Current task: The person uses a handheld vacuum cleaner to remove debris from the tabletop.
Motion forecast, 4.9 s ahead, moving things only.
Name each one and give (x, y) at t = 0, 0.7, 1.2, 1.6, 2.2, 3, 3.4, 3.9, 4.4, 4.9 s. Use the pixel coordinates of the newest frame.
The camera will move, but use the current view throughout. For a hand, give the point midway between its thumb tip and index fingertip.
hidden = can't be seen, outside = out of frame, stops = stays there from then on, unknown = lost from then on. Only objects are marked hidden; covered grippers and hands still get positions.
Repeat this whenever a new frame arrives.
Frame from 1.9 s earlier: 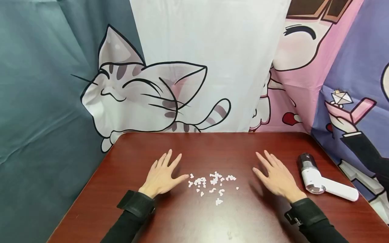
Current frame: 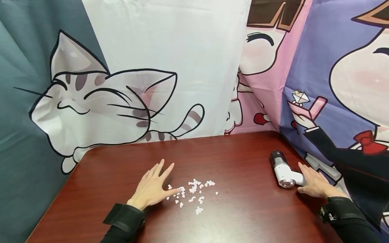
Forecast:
white handheld vacuum cleaner: (284, 173) (284, 173) (287, 173) (287, 173) (291, 162) (305, 152) (311, 148) (320, 149) stops
left hand: (170, 177) (186, 176) (183, 177) (180, 176) stops
right hand: (294, 177) (297, 178) (297, 183) (299, 182) (297, 178) (293, 169) (295, 166) (303, 162) stops

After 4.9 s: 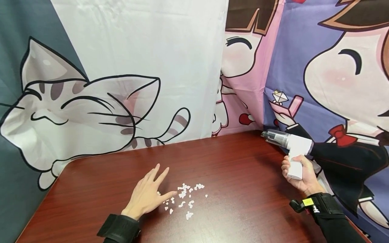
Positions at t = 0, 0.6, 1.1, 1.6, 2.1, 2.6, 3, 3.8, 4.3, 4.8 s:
white handheld vacuum cleaner: (297, 145) (299, 146) (297, 147) (297, 148) (298, 148) (301, 149) (301, 149) (297, 149) (290, 149) (280, 150)
left hand: (167, 180) (165, 181) (170, 180) (170, 181) (170, 181) (169, 182) (170, 181) (166, 182) (161, 184) (157, 185)
right hand: (285, 159) (288, 158) (287, 159) (287, 159) (287, 159) (288, 160) (288, 159) (285, 162) (279, 163) (271, 164)

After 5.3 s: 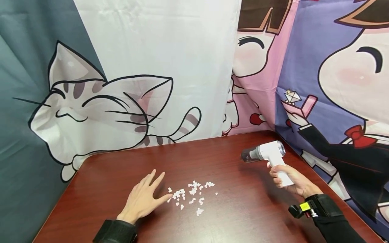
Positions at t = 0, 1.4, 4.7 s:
white handheld vacuum cleaner: (270, 152) (235, 164) (238, 170)
left hand: (162, 184) (137, 184) (140, 194)
right hand: (266, 169) (238, 182) (242, 189)

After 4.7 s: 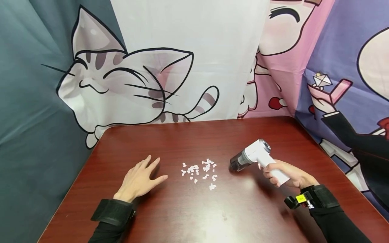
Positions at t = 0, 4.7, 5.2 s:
white handheld vacuum cleaner: (256, 153) (231, 147) (239, 153)
left hand: (158, 167) (126, 179) unknown
right hand: (258, 171) (231, 164) unknown

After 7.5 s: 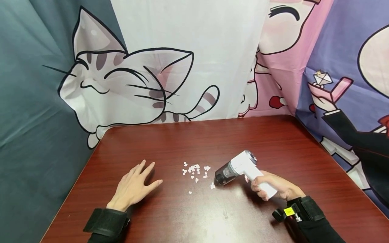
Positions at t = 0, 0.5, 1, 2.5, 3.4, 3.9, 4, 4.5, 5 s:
white handheld vacuum cleaner: (243, 164) (240, 164) hidden (237, 170) (247, 160) (263, 158) (265, 157) (250, 153) (237, 152)

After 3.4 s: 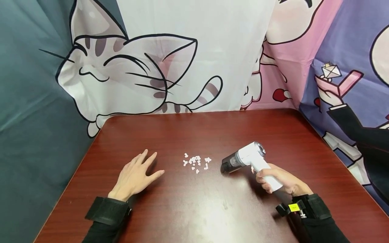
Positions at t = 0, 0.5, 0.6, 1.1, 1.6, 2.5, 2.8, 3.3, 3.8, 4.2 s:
white handheld vacuum cleaner: (250, 155) (266, 152) (268, 152) (252, 147) (239, 146) (234, 145) (238, 148) (235, 149) stops
right hand: (252, 176) (265, 172) (266, 171) (253, 166) (239, 164) (235, 165) (238, 168) (236, 169) (236, 171) (234, 172)

